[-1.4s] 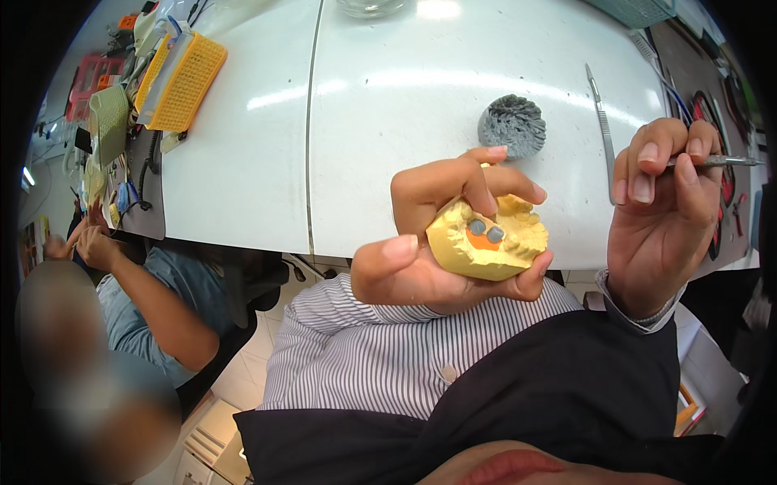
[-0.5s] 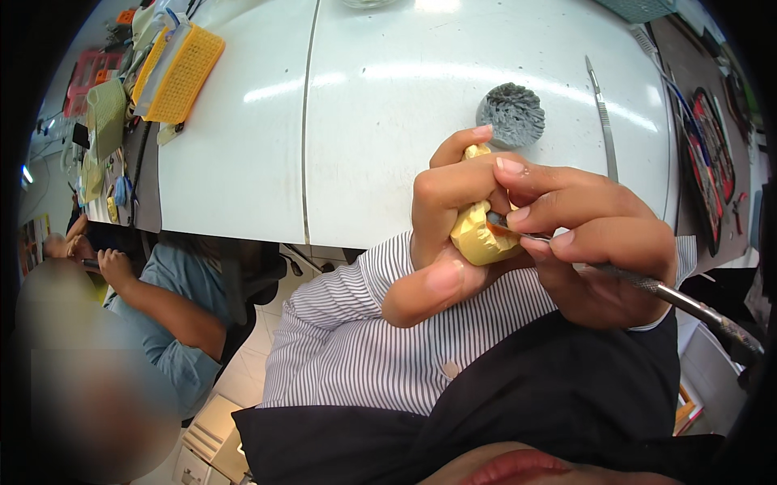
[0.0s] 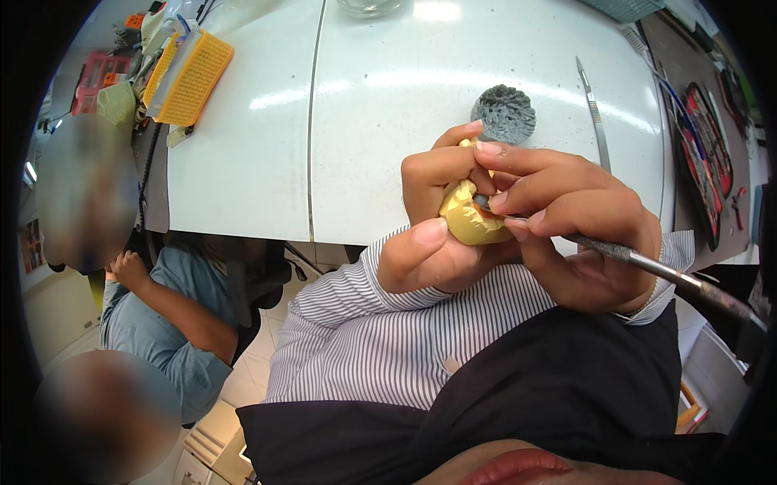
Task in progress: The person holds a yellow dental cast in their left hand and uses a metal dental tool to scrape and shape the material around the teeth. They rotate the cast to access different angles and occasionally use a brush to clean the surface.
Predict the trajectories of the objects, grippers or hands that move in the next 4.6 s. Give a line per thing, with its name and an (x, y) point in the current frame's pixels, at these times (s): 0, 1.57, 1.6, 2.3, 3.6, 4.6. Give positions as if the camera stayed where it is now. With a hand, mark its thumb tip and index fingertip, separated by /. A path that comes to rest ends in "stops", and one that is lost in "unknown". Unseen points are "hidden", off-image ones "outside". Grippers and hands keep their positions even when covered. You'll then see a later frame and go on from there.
yellow dental cast: (474, 211) (624, 206) (624, 208) (621, 181) (639, 205) (562, 198)
double-ended metal dental carving tool: (625, 255) (689, 144) (692, 151) (683, 127) (709, 158) (684, 116)
left hand: (549, 205)/(399, 196) (596, 245)/(588, 185) (604, 247)/(586, 182) (587, 211)/(586, 154) (616, 313)/(607, 97) (557, 256)/(509, 66)
right hand: (517, 223)/(540, 211) (660, 158)/(638, 132) (662, 165)/(639, 135) (657, 126)/(621, 101) (679, 173)/(670, 127) (597, 179)/(643, 168)

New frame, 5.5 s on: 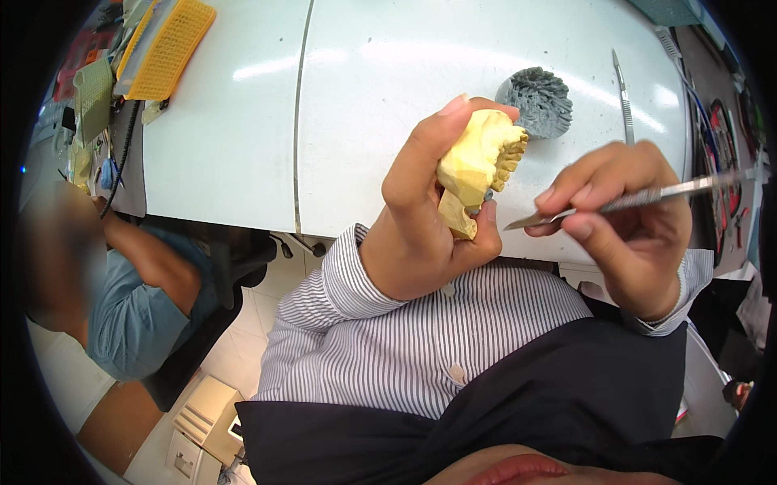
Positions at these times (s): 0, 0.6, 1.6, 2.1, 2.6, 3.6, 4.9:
yellow dental cast: (480, 167) (492, 175) (491, 169) (486, 169) (484, 170) (498, 171) (490, 171)
double-ended metal dental carving tool: (631, 201) (619, 190) (617, 240) (615, 239) (615, 239) (620, 250) (612, 242)
left hand: (492, 194)/(463, 100) (504, 194)/(480, 101) (541, 229)/(486, 125) (503, 191)/(487, 127) (505, 191)/(484, 125) (534, 203)/(509, 143) (526, 195)/(492, 142)
right hand: (573, 223)/(594, 191) (571, 208)/(587, 184) (529, 226)/(539, 210) (528, 228)/(539, 216) (528, 229)/(540, 215) (525, 236)/(540, 214) (524, 236)/(546, 217)

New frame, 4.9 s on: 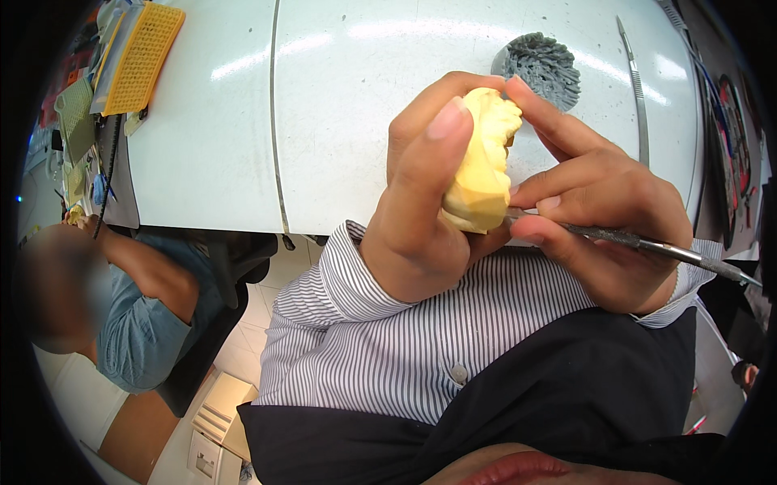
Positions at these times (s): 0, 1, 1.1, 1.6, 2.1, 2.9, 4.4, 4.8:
yellow dental cast: (484, 159) (500, 161) (501, 162) (500, 160) (498, 159) (412, 127) (470, 141) (439, 121)
double-ended metal dental carving tool: (634, 241) (643, 248) (646, 250) (643, 243) (641, 240) (577, 199) (631, 227) (627, 155)
left hand: (529, 183)/(482, 124) (536, 189)/(511, 123) (543, 190)/(512, 123) (542, 184)/(513, 118) (539, 177)/(505, 111) (479, 153)/(376, 85) (534, 184)/(456, 74) (485, 174)/(381, 30)
right hand: (529, 234)/(555, 212) (535, 228)/(553, 213) (537, 231)/(554, 215) (535, 224)/(546, 208) (530, 220)/(540, 202) (464, 194)/(470, 170) (529, 220)/(544, 206) (557, 156)/(574, 140)

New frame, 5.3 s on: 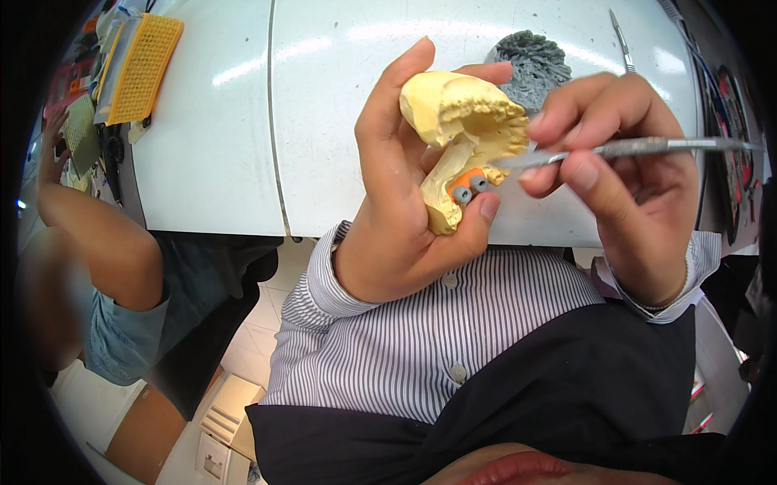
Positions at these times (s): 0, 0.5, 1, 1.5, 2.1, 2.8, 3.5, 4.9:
yellow dental cast: (461, 139) (466, 150) (471, 157) (482, 157) (472, 146) (448, 135) (438, 131) (384, 135)
double-ended metal dental carving tool: (625, 148) (619, 232) (631, 261) (642, 273) (638, 265) (612, 230) (606, 230) (556, 194)
left hand: (485, 193)/(418, 34) (490, 190)/(432, 55) (488, 185)/(460, 77) (520, 210)/(435, 75) (490, 212)/(421, 51) (465, 207)/(393, 45) (452, 199)/(382, 43) (449, 181)/(350, 94)
right hand: (586, 176)/(585, 137) (537, 226)/(549, 211) (537, 238)/(548, 226) (545, 250)/(559, 242) (547, 252)/(563, 241) (518, 224)/(532, 214) (516, 222)/(532, 213) (488, 191)/(494, 185)

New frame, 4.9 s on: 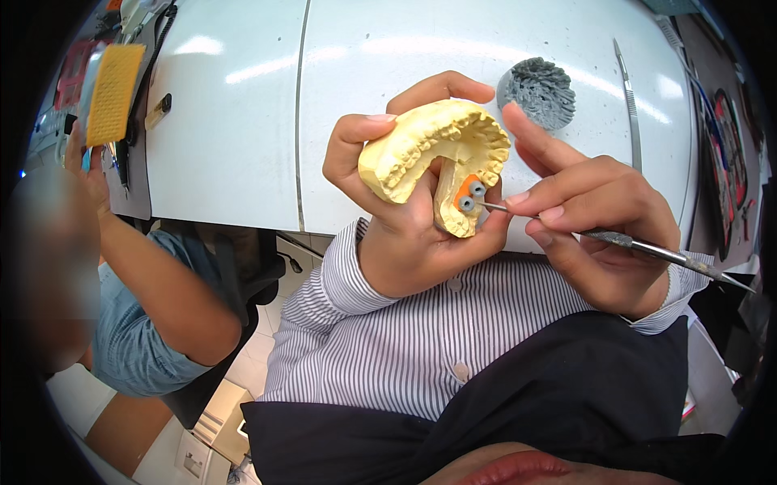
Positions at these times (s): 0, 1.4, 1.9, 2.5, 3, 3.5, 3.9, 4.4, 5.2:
yellow dental cast: (439, 155) (461, 194) (460, 202) (470, 205) (476, 214) (476, 207) (456, 195) (461, 201) (490, 220)
double-ended metal dental carving tool: (617, 239) (677, 267) (671, 298) (672, 304) (675, 304) (683, 284) (701, 206) (722, 187) (739, 222)
left hand: (498, 213)/(413, 102) (545, 239)/(399, 177) (542, 235)/(405, 162) (541, 234)/(414, 157) (557, 226)/(442, 220) (551, 231)/(447, 234) (547, 227)/(411, 98) (541, 208)/(420, 124) (556, 220)/(455, 142)
right hand: (544, 229)/(560, 225) (601, 254)/(636, 244) (600, 262)/(630, 270) (600, 264)/(634, 270) (600, 262)/(639, 266) (603, 254)/(639, 253) (654, 199)/(674, 182) (701, 168)/(694, 164) (714, 203)/(718, 196)

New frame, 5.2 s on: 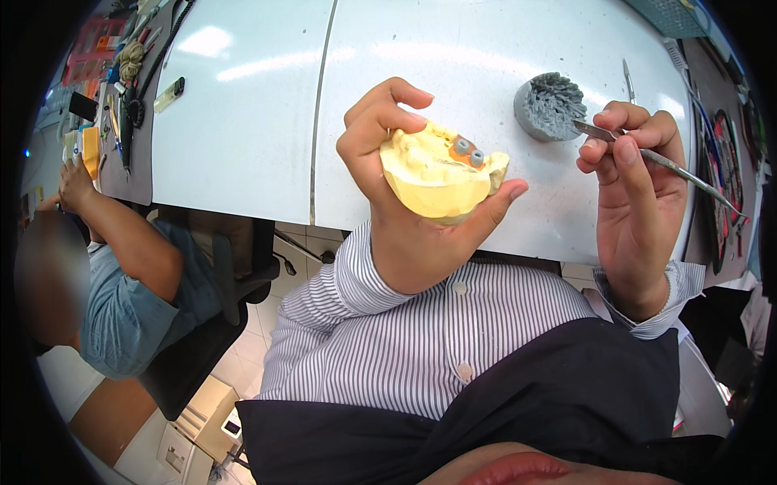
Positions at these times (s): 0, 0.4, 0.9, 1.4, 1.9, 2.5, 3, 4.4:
yellow dental cast: (439, 170) (425, 146) (350, 96) (304, 43) outside (251, 23) (257, 52) (316, 91)
double-ended metal dental carving tool: (656, 158) (649, 147) (581, 86) (529, 41) (584, 61) (565, 61) (560, 57) (524, 227)
left hand: (498, 179)/(409, 108) (487, 219)/(406, 52) (275, 89)/(420, 48) (237, 53)/outside unknown
right hand: (628, 147)/(630, 140) (615, 140)/(621, 124) (564, 75)/(565, 62) (498, 26)/(505, 17) (540, 31)/(553, 28) (518, 29)/(527, 25) (526, 27)/(521, 27) (448, 224)/(500, 188)

